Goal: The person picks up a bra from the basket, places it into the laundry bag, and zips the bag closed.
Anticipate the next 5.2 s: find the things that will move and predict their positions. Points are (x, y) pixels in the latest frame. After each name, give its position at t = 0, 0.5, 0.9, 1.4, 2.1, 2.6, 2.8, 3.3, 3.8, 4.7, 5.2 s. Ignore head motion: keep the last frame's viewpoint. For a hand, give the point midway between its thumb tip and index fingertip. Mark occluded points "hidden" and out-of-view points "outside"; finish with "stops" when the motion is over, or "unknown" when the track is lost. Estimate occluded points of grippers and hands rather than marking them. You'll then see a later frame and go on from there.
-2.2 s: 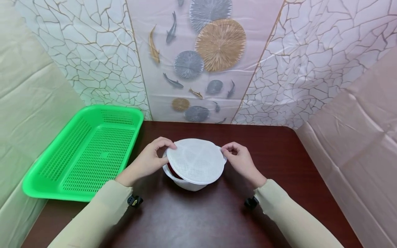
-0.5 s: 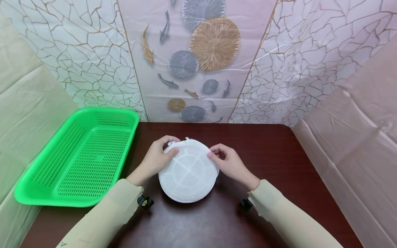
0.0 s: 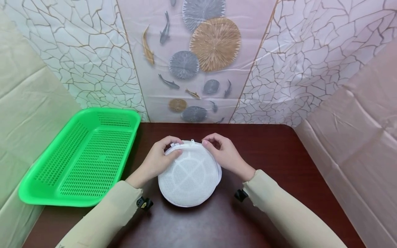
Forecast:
round white mesh laundry bag: (189, 174) (190, 176) (190, 176) (189, 175) (188, 175) (184, 169) (183, 169) (182, 172) (181, 175) (180, 175) (177, 173)
left hand: (186, 147) (190, 150) (189, 149) (188, 148) (186, 148) (174, 142) (175, 142) (184, 144) (186, 148) (183, 147) (178, 145)
right hand: (207, 142) (199, 144) (201, 146) (202, 146) (207, 146) (210, 146) (209, 146) (208, 146) (204, 147) stops

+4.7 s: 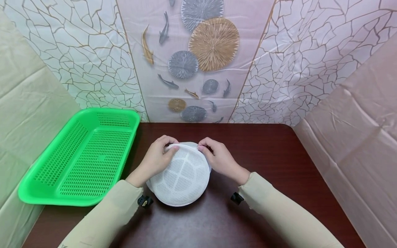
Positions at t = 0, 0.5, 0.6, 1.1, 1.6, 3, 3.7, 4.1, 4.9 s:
left hand: (182, 146) (177, 144) (177, 144) (180, 143) (180, 144) (193, 145) (191, 148) stops
right hand: (203, 148) (205, 148) (205, 148) (209, 140) (210, 142) (205, 145) (203, 148) stops

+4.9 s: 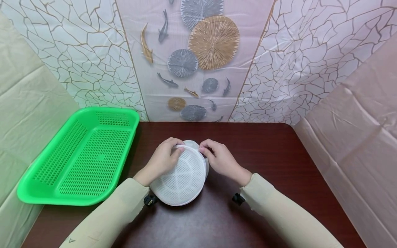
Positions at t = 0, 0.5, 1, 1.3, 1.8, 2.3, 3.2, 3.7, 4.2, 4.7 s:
round white mesh laundry bag: (179, 174) (178, 171) (178, 168) (182, 166) (180, 167) (180, 171) (178, 171) stops
left hand: (188, 147) (183, 144) (179, 141) (178, 140) (181, 140) (193, 146) (190, 148) (190, 147) (188, 145) (184, 143)
right hand: (204, 150) (205, 150) (208, 146) (210, 142) (207, 147) (204, 148) stops

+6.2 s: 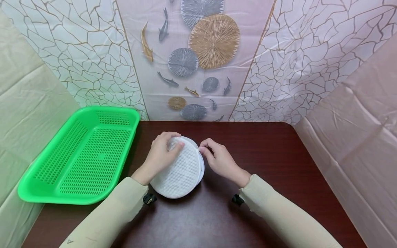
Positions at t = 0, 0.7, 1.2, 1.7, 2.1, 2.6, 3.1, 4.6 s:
left hand: (186, 140) (193, 148) (189, 146) (185, 141) (183, 138) (179, 136) (192, 141) (185, 142)

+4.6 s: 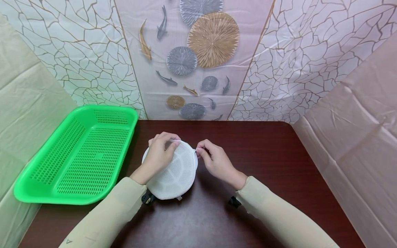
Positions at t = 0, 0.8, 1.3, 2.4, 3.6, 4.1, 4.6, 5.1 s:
round white mesh laundry bag: (171, 169) (172, 167) (177, 173) (179, 177) (181, 169) (179, 171) (178, 173) (177, 173)
left hand: (184, 141) (178, 138) (193, 146) (192, 151) (182, 141) (189, 144) stops

